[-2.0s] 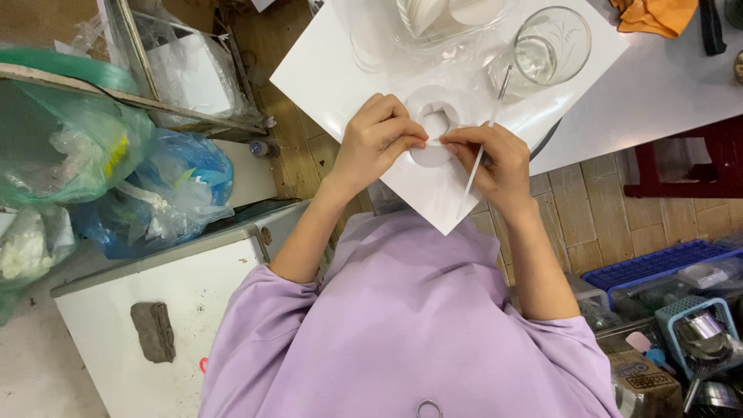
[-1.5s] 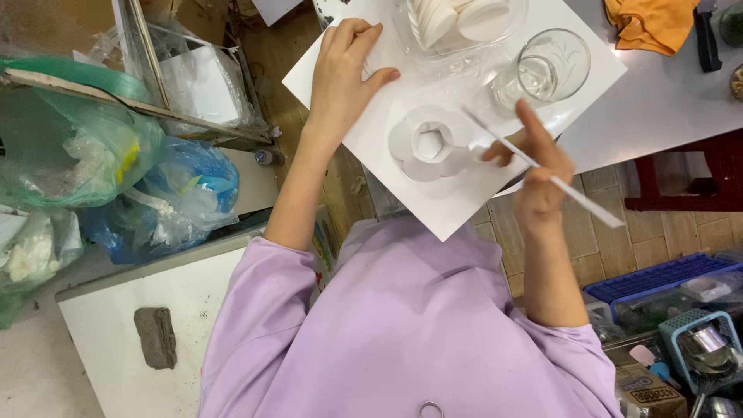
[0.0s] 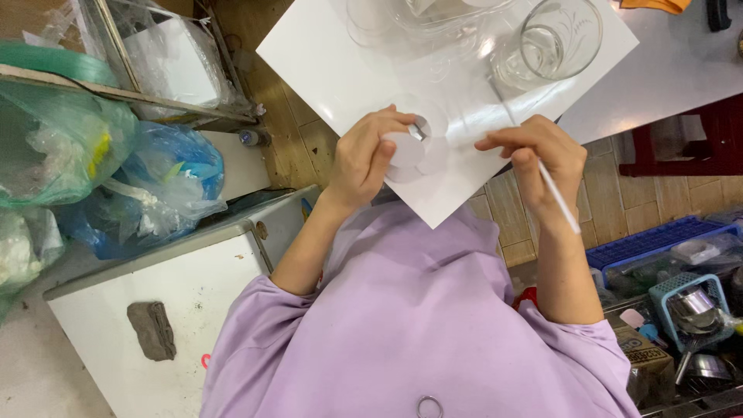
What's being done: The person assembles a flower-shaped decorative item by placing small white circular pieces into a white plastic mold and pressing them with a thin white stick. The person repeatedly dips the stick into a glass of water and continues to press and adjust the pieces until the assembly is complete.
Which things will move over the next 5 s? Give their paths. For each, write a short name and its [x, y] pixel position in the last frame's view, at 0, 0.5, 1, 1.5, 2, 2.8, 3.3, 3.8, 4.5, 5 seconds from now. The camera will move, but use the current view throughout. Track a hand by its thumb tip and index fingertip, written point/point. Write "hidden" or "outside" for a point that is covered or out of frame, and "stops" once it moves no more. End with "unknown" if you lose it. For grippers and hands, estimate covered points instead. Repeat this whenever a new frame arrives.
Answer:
thin white stick brush: [535, 157] [485, 210] [502, 216] [500, 214] [495, 227] [556, 129] [500, 155] [465, 117] [456, 107] [451, 134]
white flower-shaped piece in mold: [416, 130] [416, 130] [416, 130] [416, 130] [416, 130] [406, 126] [391, 109] [391, 109] [395, 111] [399, 110]
small white round piece: [403, 149] [395, 133] [417, 136] [420, 129] [429, 128] [487, 125] [438, 142] [408, 122] [407, 117] [408, 124]
left hand: [396, 137]/[404, 132] [383, 129]/[391, 119] [410, 135]/[405, 131] [426, 133]/[413, 137] [437, 132]/[420, 137] [436, 137]/[423, 136] [413, 142]/[402, 140] [401, 138]/[397, 102] [411, 126]/[391, 80] [411, 130]/[400, 118]
right hand: [510, 150]/[487, 142] [478, 210]/[452, 177] [495, 215]/[467, 180] [487, 219]/[464, 182] [479, 233]/[461, 192] [506, 119]/[544, 130] [456, 139]/[489, 156] [425, 108]/[453, 112] [420, 100]/[448, 102] [417, 132]/[441, 129]

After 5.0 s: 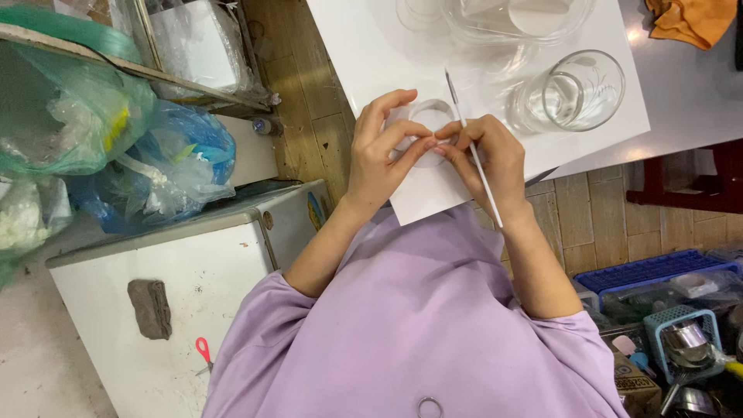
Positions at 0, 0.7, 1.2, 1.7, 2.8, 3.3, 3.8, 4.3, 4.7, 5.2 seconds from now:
thin white stick brush: [474, 149] [479, 158] [556, 186] [633, 66] [542, 200] [559, 198] [553, 197] [559, 175] [515, 139] [507, 137]
white flower-shaped piece in mold: [432, 123] [433, 139] [442, 136] [450, 129] [455, 132] [462, 129] stops
small white round piece: hidden hidden hidden hidden hidden [406, 1] [407, 30] [410, 81] [463, 149] [461, 147]
left hand: [434, 141]/[424, 128] [431, 159]/[424, 151] [428, 163]/[434, 153] [443, 163]/[440, 136] [452, 157]/[446, 124] [419, 19]/outside [397, 27]/outside [404, 77]/[404, 67] [458, 151]/[448, 143] [458, 155]/[444, 144]
right hand: [439, 144]/[465, 144] [455, 152]/[471, 163] [529, 166]/[512, 134] [615, 61]/[620, 72] [519, 180]/[520, 168] [553, 187]/[538, 164] [545, 183]/[526, 162] [512, 180]/[519, 152] [467, 146]/[486, 109] [468, 144]/[479, 111]

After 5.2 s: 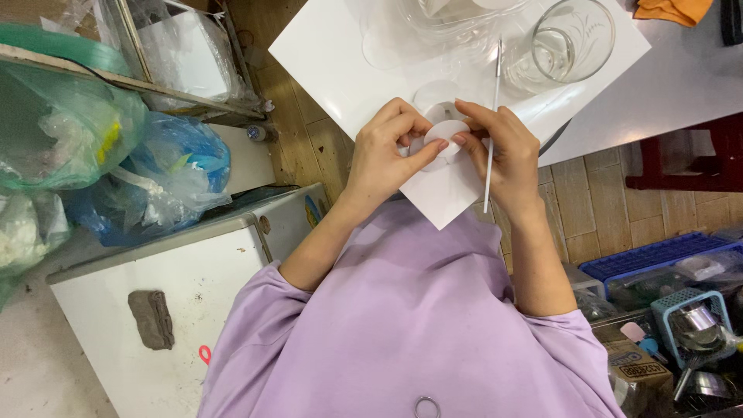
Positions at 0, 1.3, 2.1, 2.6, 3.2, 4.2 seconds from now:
thin white stick brush: [492, 125] [489, 133] [506, 136] [633, 29] [531, 170] [557, 172]
left hand: [444, 146]/[430, 136] [435, 158]/[424, 141] [438, 146]/[427, 134] [449, 146]/[427, 132] [448, 148]/[431, 103] [397, 52]/[382, 4]
right hand: [454, 135]/[462, 101] [460, 152]/[480, 163] [472, 152]/[472, 134] [602, 9]/[599, 39] [500, 156]/[495, 147] [560, 167]/[531, 141]

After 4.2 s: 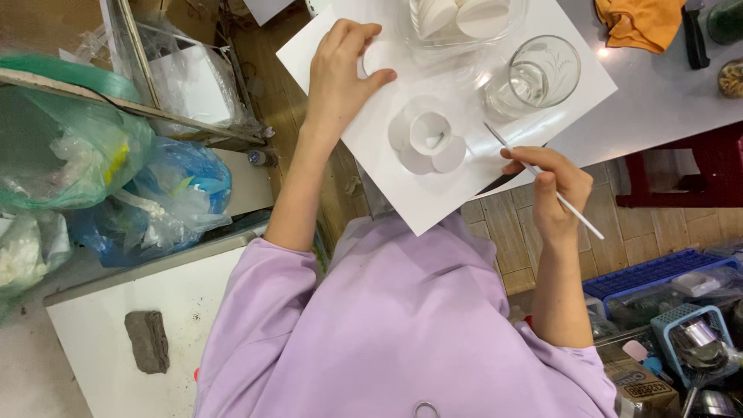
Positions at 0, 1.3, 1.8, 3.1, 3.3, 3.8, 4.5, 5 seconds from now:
thin white stick brush: [543, 180] [477, 128] [470, 132] [472, 146] [475, 144] [474, 137] [636, 111] [633, 113]
small white round piece: [381, 56] [437, 141] [434, 140] [426, 147] [428, 143] [425, 145] hidden hidden
left hand: [391, 75]/[376, 32] [436, 154]/[414, 115] [434, 152]/[416, 115] [422, 161]/[411, 150] [423, 167]/[412, 155] [420, 161]/[411, 149] [440, 152]/[425, 146] [430, 151]/[427, 127]
right hand: [545, 174]/[518, 152] [442, 141]/[461, 137] [442, 137]/[457, 137] [442, 154]/[469, 160] [446, 153]/[464, 158] [451, 154]/[461, 154] [621, 88]/[602, 66] [576, 103]/[581, 99]

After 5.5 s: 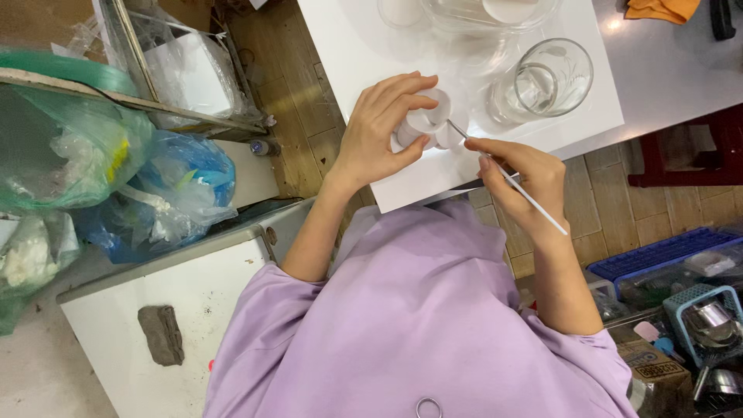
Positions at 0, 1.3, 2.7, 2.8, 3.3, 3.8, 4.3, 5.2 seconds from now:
thin white stick brush: [507, 176] [501, 184] [520, 125] [512, 122] [486, 119] [473, 118] [483, 114] [476, 142]
small white round piece: [399, 9] [399, 9] [467, 123] [461, 125] [442, 122] [436, 126] [435, 120] [442, 129]
left hand: [427, 139]/[430, 106] [430, 139]/[427, 110] [461, 154]/[444, 98] [461, 156]/[433, 80] [448, 160]/[432, 73] [446, 152]/[435, 77] [443, 133]/[433, 69] [434, 146]/[428, 136]
right hand: [481, 157]/[473, 140] [482, 162]/[468, 149] [470, 129]/[486, 102] [468, 123]/[480, 96] [450, 126]/[453, 94] [443, 126]/[446, 94] [444, 124]/[454, 89] [457, 138]/[462, 140]

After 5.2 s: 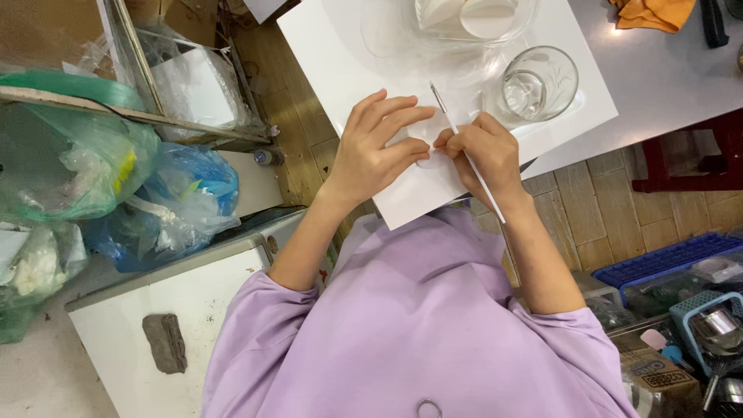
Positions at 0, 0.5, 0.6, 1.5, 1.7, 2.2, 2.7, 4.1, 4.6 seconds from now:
thin white stick brush: [468, 152] [473, 149] [474, 147] [466, 153] [476, 150] [476, 146] [490, 152] [523, 152] [484, 165]
white flower-shaped piece in mold: [427, 136] [432, 130] [433, 131] [423, 136] [429, 131] [431, 130] [447, 142] [467, 134] [410, 123]
left hand: [426, 158]/[420, 148] [422, 151]/[416, 146] [424, 151]/[418, 148] [430, 157]/[413, 152] [434, 154]/[417, 142] [433, 144]/[424, 113] [445, 163]/[457, 125] [463, 123]/[486, 105] [381, 134]/[387, 109]
right hand: [449, 149]/[453, 151] [447, 150]/[456, 150] [447, 147]/[457, 147] [440, 152]/[456, 153] [443, 145]/[462, 145] [447, 143]/[462, 141] [458, 142]/[473, 130] [505, 139]/[512, 130] [467, 165]/[469, 156]

